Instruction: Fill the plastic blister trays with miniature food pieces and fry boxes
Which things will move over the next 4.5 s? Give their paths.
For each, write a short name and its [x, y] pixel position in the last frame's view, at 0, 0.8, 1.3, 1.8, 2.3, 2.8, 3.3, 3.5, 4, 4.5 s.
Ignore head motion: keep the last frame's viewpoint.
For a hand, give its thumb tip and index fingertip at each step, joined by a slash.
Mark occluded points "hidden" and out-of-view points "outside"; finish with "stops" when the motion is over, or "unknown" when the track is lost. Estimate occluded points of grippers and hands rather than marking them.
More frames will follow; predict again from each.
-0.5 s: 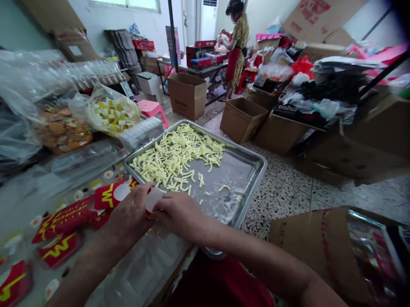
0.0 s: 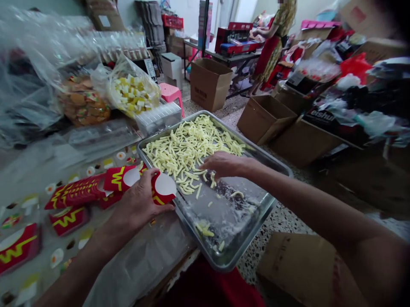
red miniature fry box: [163, 189] [191, 160] [174, 157] [155, 161] [178, 177] [178, 170] [165, 168] [158, 181] [156, 192] [123, 227]
left hand: [176, 203]/[162, 172] [193, 170]/[193, 152] [184, 165]/[171, 144] [168, 172]/[152, 144] [178, 188]/[178, 165] [187, 176]/[180, 158] [180, 178]/[163, 152] [171, 192]/[156, 162] [166, 205]/[154, 174] [136, 230]/[125, 209]
right hand: [216, 179]/[202, 173] [195, 160]/[198, 160] [188, 156]/[184, 155] [189, 181]/[188, 185] [195, 172]/[192, 174] [183, 166]/[178, 163] [197, 187]/[204, 189] [200, 186]/[202, 186] [190, 191]/[191, 195] [124, 231]/[124, 235]

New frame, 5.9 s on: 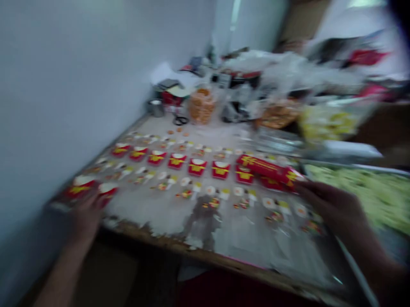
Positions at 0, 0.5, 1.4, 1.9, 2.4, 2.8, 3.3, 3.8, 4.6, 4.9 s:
red miniature fry box: hidden [300, 182] [348, 175] outside [409, 235] [407, 263] outside outside outside [399, 249]
right hand: [297, 192]/[294, 189] [312, 179]/[310, 178] outside outside outside outside outside outside outside outside

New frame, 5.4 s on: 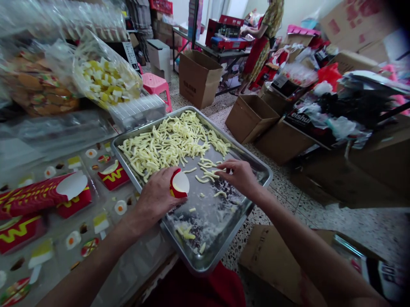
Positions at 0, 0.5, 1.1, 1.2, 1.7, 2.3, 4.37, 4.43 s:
red miniature fry box: [179, 184] [184, 190] [191, 195] [190, 196] [159, 184] [154, 197] hidden hidden
left hand: [186, 195]/[181, 170] [187, 204]/[184, 180] [204, 210]/[201, 187] [204, 208]/[199, 185] [176, 200]/[163, 169] [163, 199]/[149, 183] outside outside
right hand: [217, 172]/[216, 168] [204, 182]/[201, 182] [193, 195]/[190, 198] [195, 192]/[192, 192] [207, 171]/[207, 169] [159, 193]/[156, 197] [52, 185]/[71, 193] [55, 185]/[75, 193]

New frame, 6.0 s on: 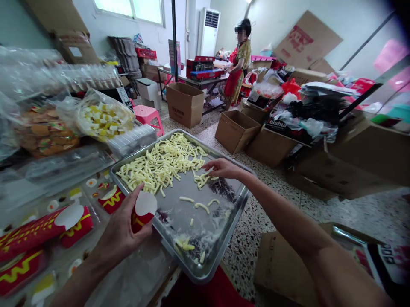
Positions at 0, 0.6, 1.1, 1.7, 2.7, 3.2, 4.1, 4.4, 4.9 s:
red miniature fry box: [143, 211] [146, 199] [174, 196] [183, 193] [179, 196] [190, 198] [150, 180] [102, 190] [68, 209]
left hand: [152, 215]/[143, 184] [162, 205]/[144, 183] [186, 210]/[177, 183] [187, 205]/[189, 185] [189, 211]/[182, 182] [196, 207]/[193, 186] [171, 182]/[154, 163] [139, 192]/[115, 167] [115, 209]/[91, 181]
right hand: [209, 174]/[202, 169] [209, 177]/[200, 173] [204, 183]/[200, 185] [183, 198]/[182, 201] [219, 204]/[216, 204] [194, 197]/[191, 198] [189, 198]/[191, 193] [196, 208]/[194, 208] [173, 199]/[170, 199]

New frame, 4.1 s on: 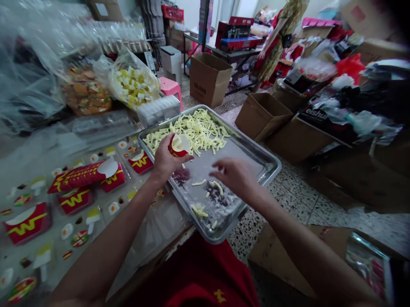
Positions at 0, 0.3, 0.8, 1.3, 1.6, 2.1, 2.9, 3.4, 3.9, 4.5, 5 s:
red miniature fry box: [179, 147] [140, 146] [113, 158] [136, 175] [174, 181] [177, 180] hidden hidden hidden hidden hidden
nested stack of red fry boxes: [83, 177] [83, 177] [83, 177] [83, 177] [83, 177] [83, 177] [83, 177] [83, 177] [83, 177] [74, 177] [78, 178]
left hand: [193, 155]/[178, 134] [165, 157]/[145, 132] [145, 169]/[124, 142] [165, 184]/[153, 157] [186, 188]/[175, 163] [181, 175]/[179, 164] unknown
right hand: [209, 173]/[210, 168] [213, 183]/[211, 184] [192, 172]/[189, 172] [188, 175]/[187, 176] [186, 166]/[193, 164] [183, 176]/[177, 180] outside outside [92, 174]/[102, 180] [109, 174]/[111, 172] [187, 160]/[179, 151]

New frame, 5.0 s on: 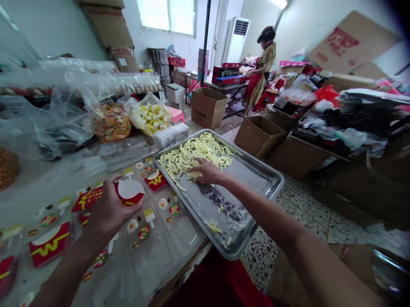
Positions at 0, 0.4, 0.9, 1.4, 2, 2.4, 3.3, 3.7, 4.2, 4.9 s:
red miniature fry box: [129, 192] [162, 184] [162, 187] [171, 187] [176, 188] [180, 188] [183, 190] [179, 195] [206, 181] [167, 183]
left hand: [143, 197]/[121, 176] [173, 192]/[157, 169] [176, 192]/[161, 168] [184, 193]/[170, 170] [186, 195]/[175, 170] [189, 197]/[180, 169] [189, 199]/[179, 171] [186, 203]/[176, 178] [212, 188]/[206, 166] [183, 189]/[166, 168]
right hand: [198, 177]/[190, 169] [217, 179]/[206, 171] [208, 182]/[201, 180] [223, 181]/[222, 180] [221, 182]/[218, 180] [216, 188]/[215, 187] [219, 181]/[218, 180] [201, 184]/[200, 184] [209, 176]/[206, 179] [218, 201]/[219, 202]

